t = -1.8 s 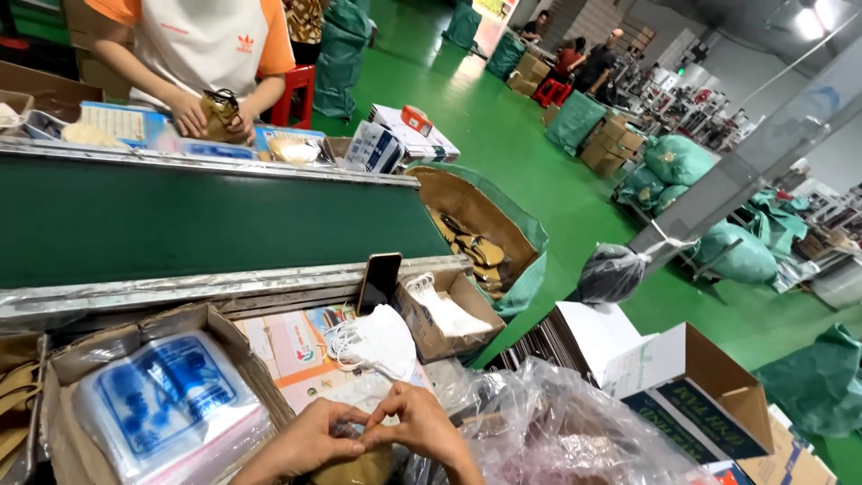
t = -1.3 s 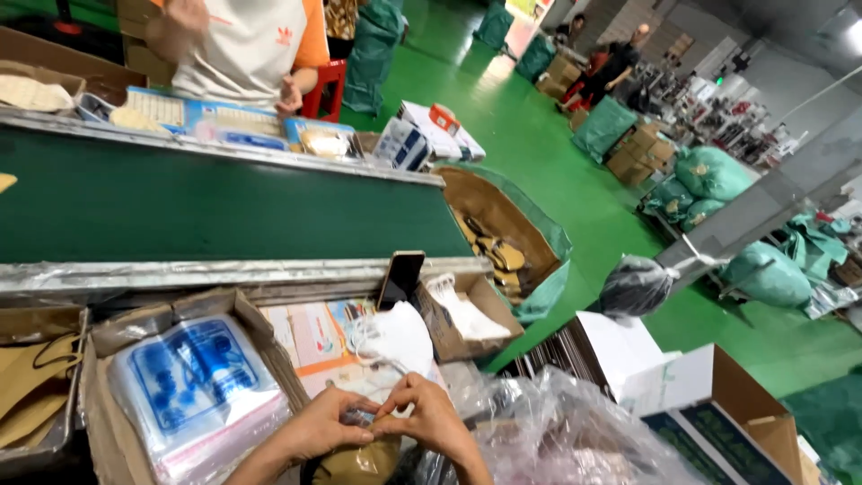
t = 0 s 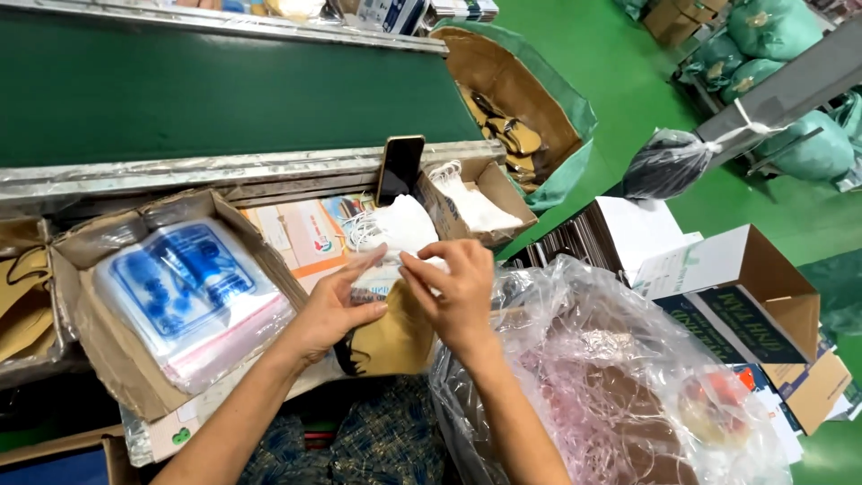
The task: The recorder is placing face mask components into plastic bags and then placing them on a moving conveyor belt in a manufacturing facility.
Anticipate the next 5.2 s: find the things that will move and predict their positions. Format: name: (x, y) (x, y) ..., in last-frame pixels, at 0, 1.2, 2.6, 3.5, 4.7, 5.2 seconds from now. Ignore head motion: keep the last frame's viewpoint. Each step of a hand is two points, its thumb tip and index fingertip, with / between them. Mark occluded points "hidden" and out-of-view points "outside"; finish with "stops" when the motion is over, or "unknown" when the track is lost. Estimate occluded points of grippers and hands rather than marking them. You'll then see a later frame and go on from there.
clear bag of tan face masks: (388, 323) (407, 322) (397, 375) (486, 149) stops
stack of tan face masks with black loops: hidden (27, 78) (27, 78) outside (428, 278) (459, 300)
left hand: (386, 309)/(386, 252) (391, 330)/(389, 281) (341, 319)/(356, 322) (92, 132)/(22, 62) (214, 330)/(190, 298) (74, 266)/(87, 230)
right hand: (406, 270)/(405, 257) (603, 358)/(604, 342) (463, 335)/(446, 331) (438, 195)/(454, 168) (460, 278)/(472, 256) (470, 289)/(472, 251)

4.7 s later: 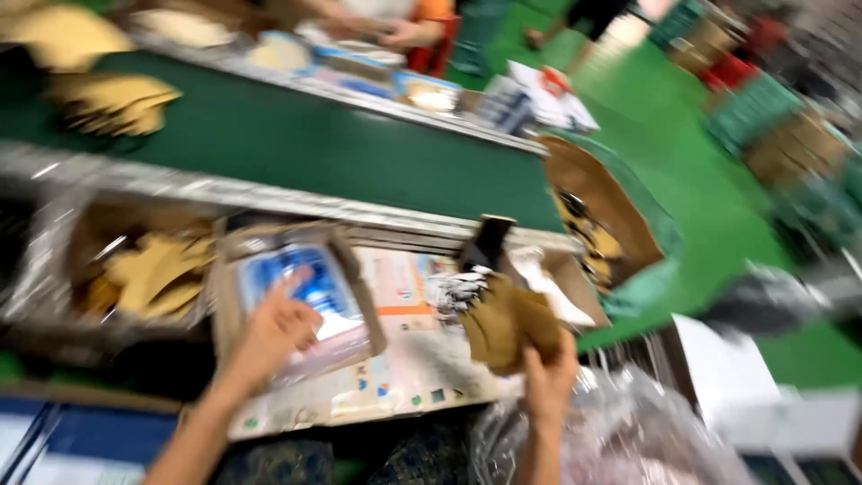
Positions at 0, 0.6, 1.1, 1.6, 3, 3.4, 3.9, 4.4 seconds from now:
stack of tan face masks with black loops: (509, 321) (534, 349) (532, 344) hidden (453, 367) (431, 351) (461, 351) (480, 354)
left hand: (304, 314)/(295, 281) (240, 227)/(254, 205) outside (351, 312)/(365, 294) (434, 381)/(434, 321) (395, 339)/(398, 320) (347, 275)/(345, 275) (414, 338)/(417, 312)
right hand: (523, 341)/(539, 324) (530, 354)/(541, 318) (541, 330)/(562, 298) unknown

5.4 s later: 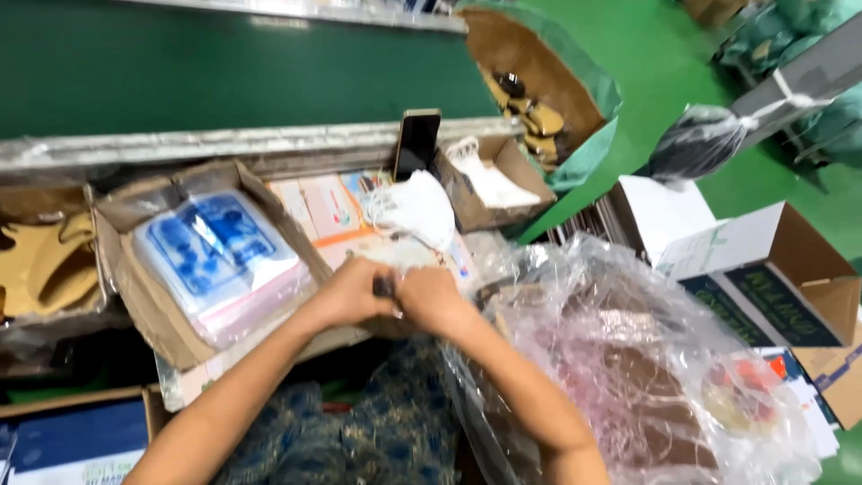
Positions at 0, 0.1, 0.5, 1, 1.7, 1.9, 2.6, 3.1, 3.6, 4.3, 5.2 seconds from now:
stack of tan face masks with black loops: (387, 299) (391, 308) (388, 324) (406, 333) (436, 318) (434, 324) (405, 267) (493, 74) stops
clear plastic bag: (387, 296) (391, 303) (389, 313) (405, 313) (431, 304) (431, 310) (403, 249) (493, 74) stops
stack of tan face masks with black loops: hidden hidden hidden hidden hidden hidden (38, 57) (17, 55) (312, 173) (370, 258) (381, 302)
left hand: (392, 311)/(398, 284) (391, 310)/(395, 277) (395, 303)/(406, 272) (412, 308)/(421, 249) (431, 301)/(432, 245) (428, 301)/(439, 252) (347, 208)/(339, 195) (91, 103)/(22, 43) (282, 182)/(298, 160) (370, 313)/(362, 274) (368, 328)/(380, 281)
right hand: (405, 301)/(409, 292) (406, 304)/(411, 289) (395, 305)/(405, 287) (426, 255)/(428, 241) (550, 333)/(559, 296) (488, 302)/(479, 271) (453, 227)/(477, 232) (447, 162)/(458, 146) (379, 197)/(400, 131) (402, 275)/(412, 253) (372, 305)/(374, 265)

